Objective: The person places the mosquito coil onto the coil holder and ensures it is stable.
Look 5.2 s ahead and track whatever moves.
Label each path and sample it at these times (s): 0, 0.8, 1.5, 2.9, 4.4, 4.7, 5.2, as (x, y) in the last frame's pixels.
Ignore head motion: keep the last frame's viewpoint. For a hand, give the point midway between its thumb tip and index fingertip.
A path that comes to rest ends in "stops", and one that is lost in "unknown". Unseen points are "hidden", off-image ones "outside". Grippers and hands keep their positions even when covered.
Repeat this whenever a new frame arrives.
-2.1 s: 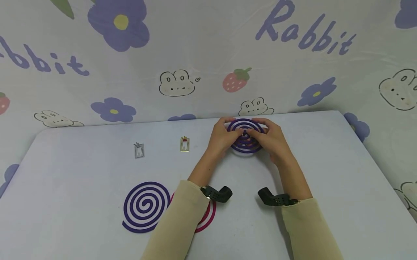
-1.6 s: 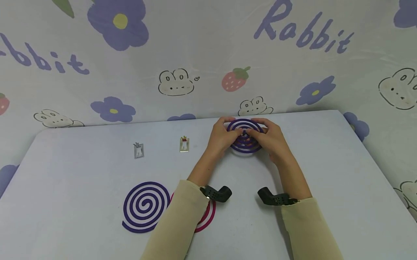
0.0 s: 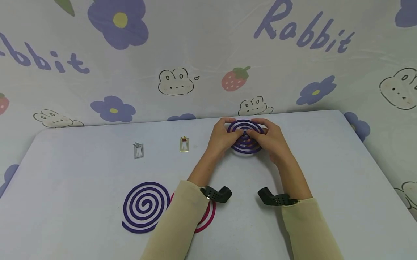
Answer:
left hand: (239, 126) (239, 126) (239, 125) (226, 137) (189, 199) stops
right hand: (249, 126) (249, 126) (251, 126) (246, 124) (206, 194) (206, 197) (205, 198)

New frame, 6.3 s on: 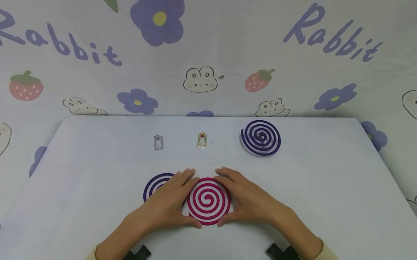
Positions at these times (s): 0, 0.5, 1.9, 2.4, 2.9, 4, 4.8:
pink spiral mosquito coil: (209, 200) (209, 196) (206, 159) (208, 145) (204, 135) stops
left hand: (205, 194) (206, 192) (202, 152) (203, 139) (201, 128) stops
right hand: (219, 194) (219, 190) (216, 158) (215, 136) (214, 126) (211, 123) (211, 123)

